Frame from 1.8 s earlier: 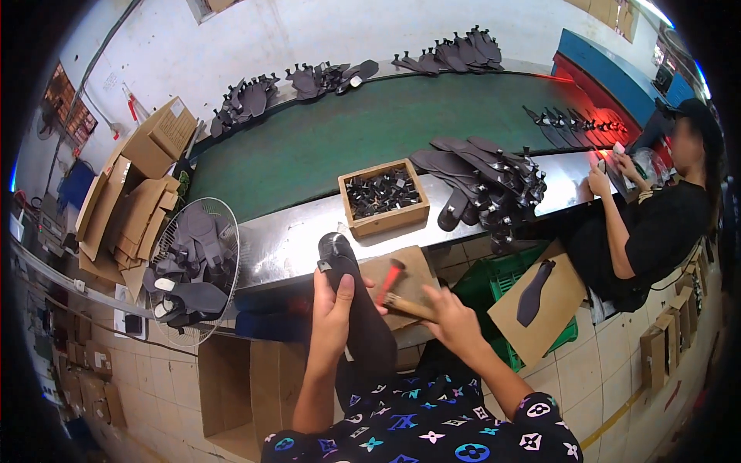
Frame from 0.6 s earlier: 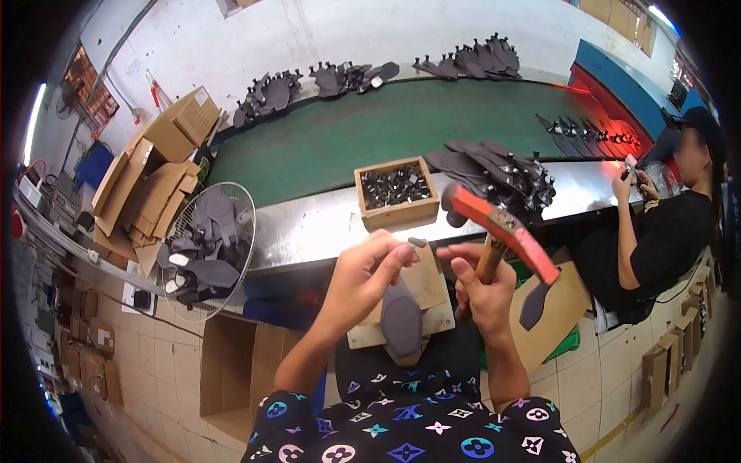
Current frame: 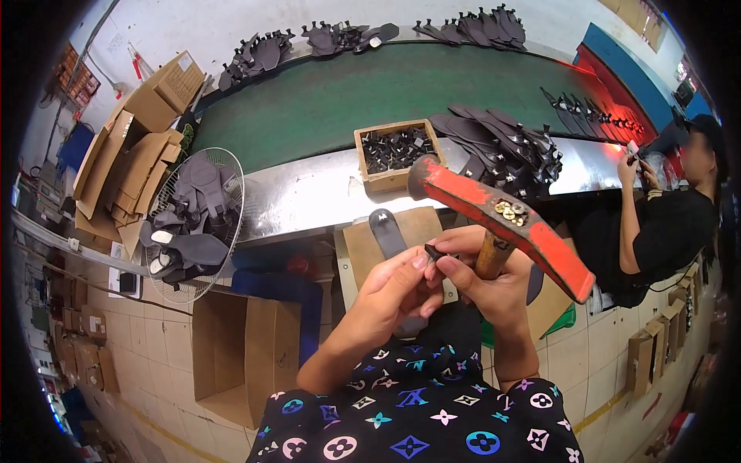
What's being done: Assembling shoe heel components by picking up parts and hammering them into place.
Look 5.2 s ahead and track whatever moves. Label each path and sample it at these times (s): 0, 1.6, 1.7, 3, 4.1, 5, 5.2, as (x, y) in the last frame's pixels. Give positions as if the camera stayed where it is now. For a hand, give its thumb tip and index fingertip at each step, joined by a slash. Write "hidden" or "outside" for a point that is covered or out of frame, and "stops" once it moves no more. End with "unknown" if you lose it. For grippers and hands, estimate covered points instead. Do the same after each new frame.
red-headed hammer: (498, 241) (440, 234) (430, 237) (397, 257) (416, 259) (423, 263) (469, 296)
dark heeled shoe sole: (394, 249) (410, 282) (408, 282) (424, 354) (369, 278) (208, 182) (208, 182)
dark heeled shoe sole: hidden hidden hidden hidden hidden (377, 263) (424, 264)
small black heel tip: (433, 252) (396, 224) (396, 225) hidden hidden hidden hidden
left hand: (418, 253)/(433, 276) (395, 234)/(394, 217) (394, 234)/(393, 217) (431, 325)/(437, 329) (352, 268)/(353, 247) (360, 228)/(366, 219) (386, 237)/(366, 216)
right hand: (442, 266)/(442, 246) (432, 248)/(433, 223) (431, 253)/(432, 226) (431, 281)/(420, 261) (503, 203)/(505, 189) (423, 280)/(450, 247) (463, 299)/(473, 304)

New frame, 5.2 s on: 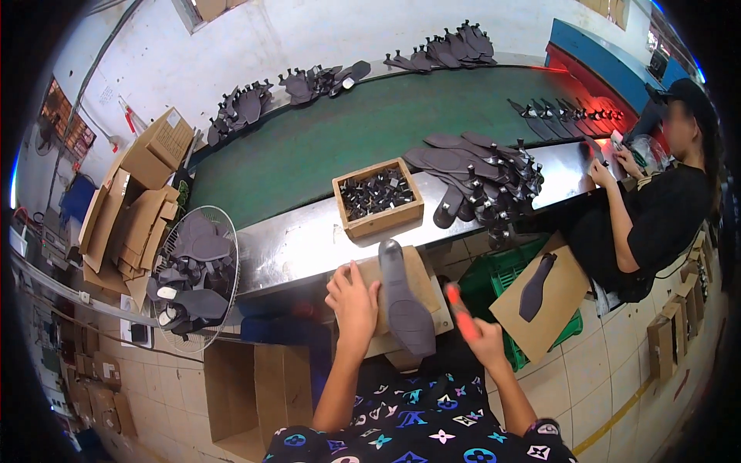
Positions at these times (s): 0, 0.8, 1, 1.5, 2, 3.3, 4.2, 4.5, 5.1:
red-headed hammer: (465, 324) (480, 306) (484, 305) (502, 261) (533, 250) (394, 253) (417, 278) (462, 293) (439, 278)
dark heeled shoe sole: (403, 301) (403, 301) (403, 301) (403, 301) (403, 301) (402, 323) stops
small black heel tip: hidden hidden hidden (441, 252) (473, 283) (384, 269) stops
left hand: (374, 279)/(354, 261) (398, 183)/(387, 186) (393, 184)/(387, 186) (422, 263)/(427, 259) (420, 239)/(410, 223) (389, 280)/(386, 265) (388, 280)/(390, 266) (392, 282)/(380, 251) (387, 288)/(384, 272)
right hand: (459, 329)/(470, 332) (464, 311)/(462, 318) (467, 311)/(463, 317) (469, 281)/(461, 259) (482, 284)/(480, 278) (390, 272)/(390, 262) (417, 301)/(418, 276) (431, 323)/(426, 297) (430, 296)/(430, 280)

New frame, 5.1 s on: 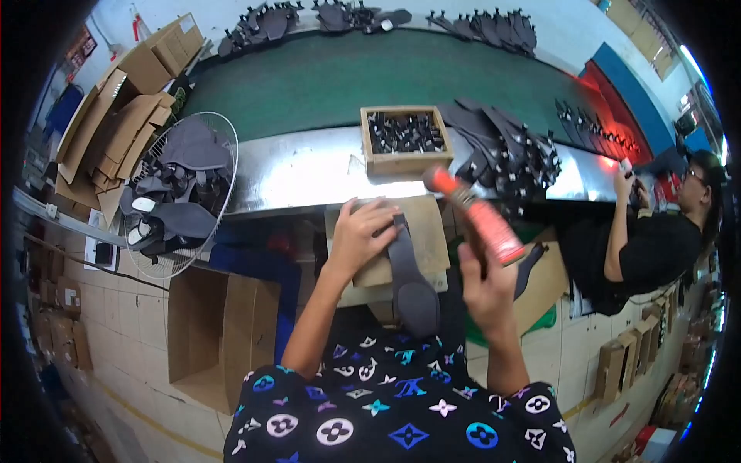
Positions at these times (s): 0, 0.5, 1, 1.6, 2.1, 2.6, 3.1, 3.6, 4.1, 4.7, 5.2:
red-headed hammer: (475, 231) (411, 249) (411, 249) (411, 249) (411, 249) (454, 271) (481, 298) (520, 237) (474, 220) (426, 207) (410, 205)
dark heeled shoe sole: (411, 279) (419, 346) (412, 329) (177, 155) (193, 145) stops
dark heeled shoe sole: hidden hidden hidden hidden (392, 172) (390, 257) (392, 245) (392, 245) (392, 245) (386, 271) (402, 275)
small black heel tip: hidden hidden hidden hidden hidden hidden hidden (426, 150) (418, 178) (408, 209) (404, 208)
left hand: (397, 233)/(396, 216) (421, 317)/(409, 324) (403, 293)/(405, 284) (126, 186)/(123, 196) (366, 193)/(352, 142) (379, 219)/(356, 185) (398, 128)/(402, 130) (423, 144)/(423, 140) (401, 262)/(415, 222) (395, 220)/(396, 205) (396, 220)/(393, 205)
right hand: (460, 248)/(462, 231) (415, 278)/(406, 251) (444, 290)/(427, 263) (515, 155)/(520, 150) (422, 186)/(395, 177) (443, 287)/(455, 283) (472, 305)/(470, 311) (497, 242)/(493, 228) (420, 255)/(419, 243) (419, 221)/(422, 207) (416, 216)/(413, 202)

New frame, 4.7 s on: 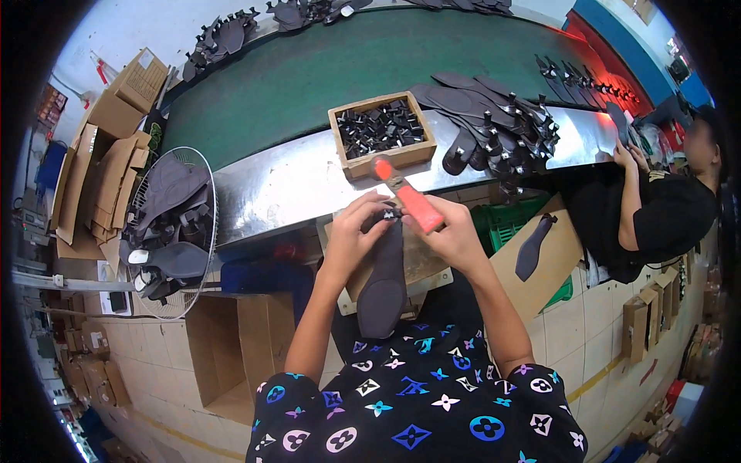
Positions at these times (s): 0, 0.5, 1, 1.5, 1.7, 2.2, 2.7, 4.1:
red-headed hammer: (415, 206) (397, 206) (433, 194) (420, 224) (525, 260) (425, 236) (392, 241) (395, 252)
dark heeled shoe sole: (384, 275) (402, 276) (402, 270) (402, 271) (401, 270) (406, 271) (427, 355) (231, 198)
left hand: (385, 222)/(383, 206) (386, 221)/(381, 206) (392, 216)/(392, 200) (394, 221)/(380, 184) (394, 233)/(357, 180) (391, 229)/(383, 197) (416, 334)/(425, 322) (170, 248)/(156, 246)
right hand: (408, 223)/(409, 206) (404, 218)/(399, 203) (429, 227)/(431, 199) (432, 254)/(430, 220) (475, 289)/(477, 265) (443, 261)/(439, 244) (416, 256)/(405, 229) (494, 167)/(503, 150)

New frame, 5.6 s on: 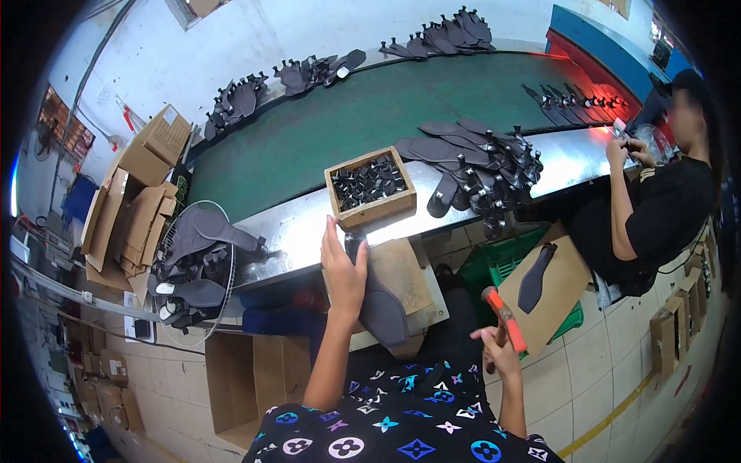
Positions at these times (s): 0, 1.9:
red-headed hammer: (504, 328) (404, 235)
left hand: (361, 240)/(335, 219) (364, 256)/(350, 238)
right hand: (485, 330)/(480, 337) (389, 268)/(389, 260)

